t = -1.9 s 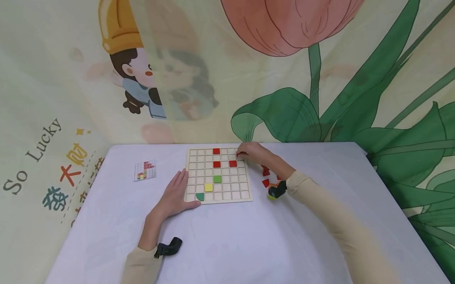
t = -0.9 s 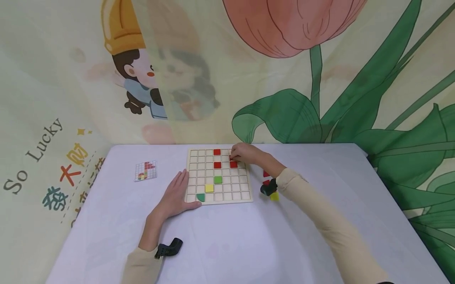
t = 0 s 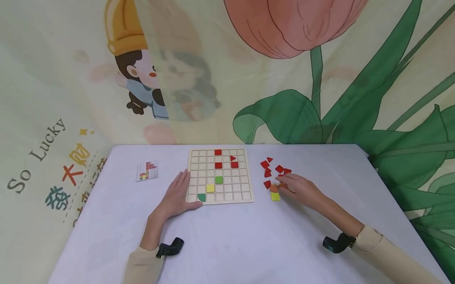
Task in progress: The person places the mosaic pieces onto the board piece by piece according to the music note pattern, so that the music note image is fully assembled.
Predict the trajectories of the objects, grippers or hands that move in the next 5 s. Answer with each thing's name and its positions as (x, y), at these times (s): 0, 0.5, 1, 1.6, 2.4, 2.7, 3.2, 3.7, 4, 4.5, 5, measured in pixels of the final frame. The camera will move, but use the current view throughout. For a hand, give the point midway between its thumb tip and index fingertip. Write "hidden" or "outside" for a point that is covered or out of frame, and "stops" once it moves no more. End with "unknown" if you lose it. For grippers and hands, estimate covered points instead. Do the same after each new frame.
red quarter-circle tile: (267, 185) (267, 185) (267, 185) (267, 185) (266, 183) (265, 184) (265, 185) (263, 186) (255, 183) (220, 197) (219, 197)
right hand: (277, 186) (281, 190) (276, 203) (276, 201) (264, 190) (263, 190) (262, 191) (260, 189) (252, 187) (218, 200) (217, 201)

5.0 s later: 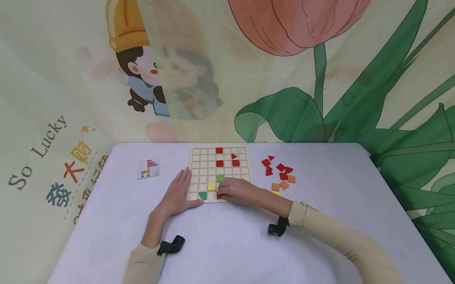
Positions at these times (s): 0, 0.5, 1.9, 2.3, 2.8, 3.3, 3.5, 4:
right hand: (218, 199) (231, 207) (287, 173) (290, 173) (291, 171) (289, 170) (289, 170) (284, 165)

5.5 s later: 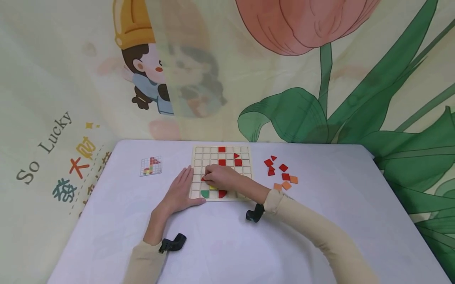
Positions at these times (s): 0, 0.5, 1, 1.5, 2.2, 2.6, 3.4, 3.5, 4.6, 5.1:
red square tile: (283, 167) (283, 167) (283, 167) (283, 167) (283, 167) (283, 167) (282, 166) (282, 161) (230, 155) (230, 157)
right hand: (204, 183) (207, 194) (235, 222) (249, 222) (255, 217) (269, 195) (282, 171) (280, 165) (228, 159) (230, 161)

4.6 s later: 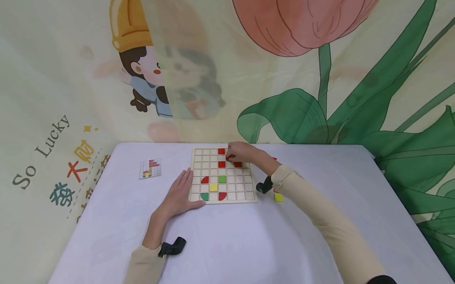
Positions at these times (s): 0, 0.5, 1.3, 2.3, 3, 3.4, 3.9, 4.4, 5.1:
orange square tile: (294, 181) (294, 181) (294, 181) (294, 181) (294, 180) (293, 179) (293, 168) (240, 169) (222, 171)
right hand: (227, 161) (230, 163) (282, 205) (286, 200) (295, 187) (296, 190) (291, 175) (239, 172) (219, 175)

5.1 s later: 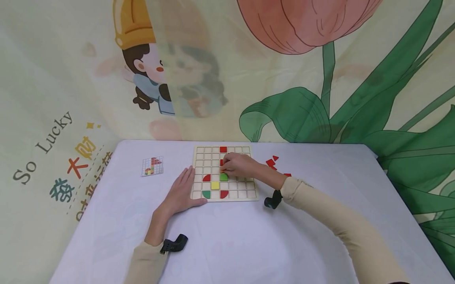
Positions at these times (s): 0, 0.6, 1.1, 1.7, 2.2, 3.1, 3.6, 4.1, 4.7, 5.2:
red quarter-circle tile: (273, 173) (273, 173) (273, 173) (273, 173) (273, 173) (275, 178) (275, 179) (273, 180) (261, 177) (219, 174)
right hand: (221, 174) (226, 177) (250, 201) (282, 210) (277, 191) (275, 184) (274, 184) (274, 185) (256, 181) (216, 179)

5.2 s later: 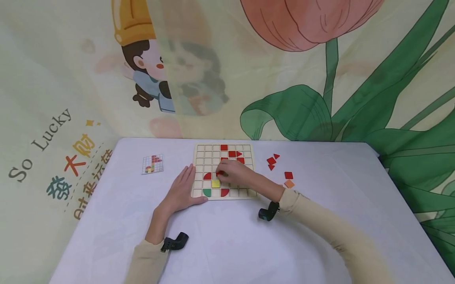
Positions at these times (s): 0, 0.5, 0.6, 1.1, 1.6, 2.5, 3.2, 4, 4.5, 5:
yellow square tile: (282, 195) (282, 195) (282, 195) (282, 195) (282, 195) (282, 195) (282, 200) (248, 194) (218, 192) (215, 192)
right hand: (216, 177) (213, 181) (212, 181) (212, 181) (217, 183) (272, 214) (284, 208) (247, 200) (218, 197) (214, 197)

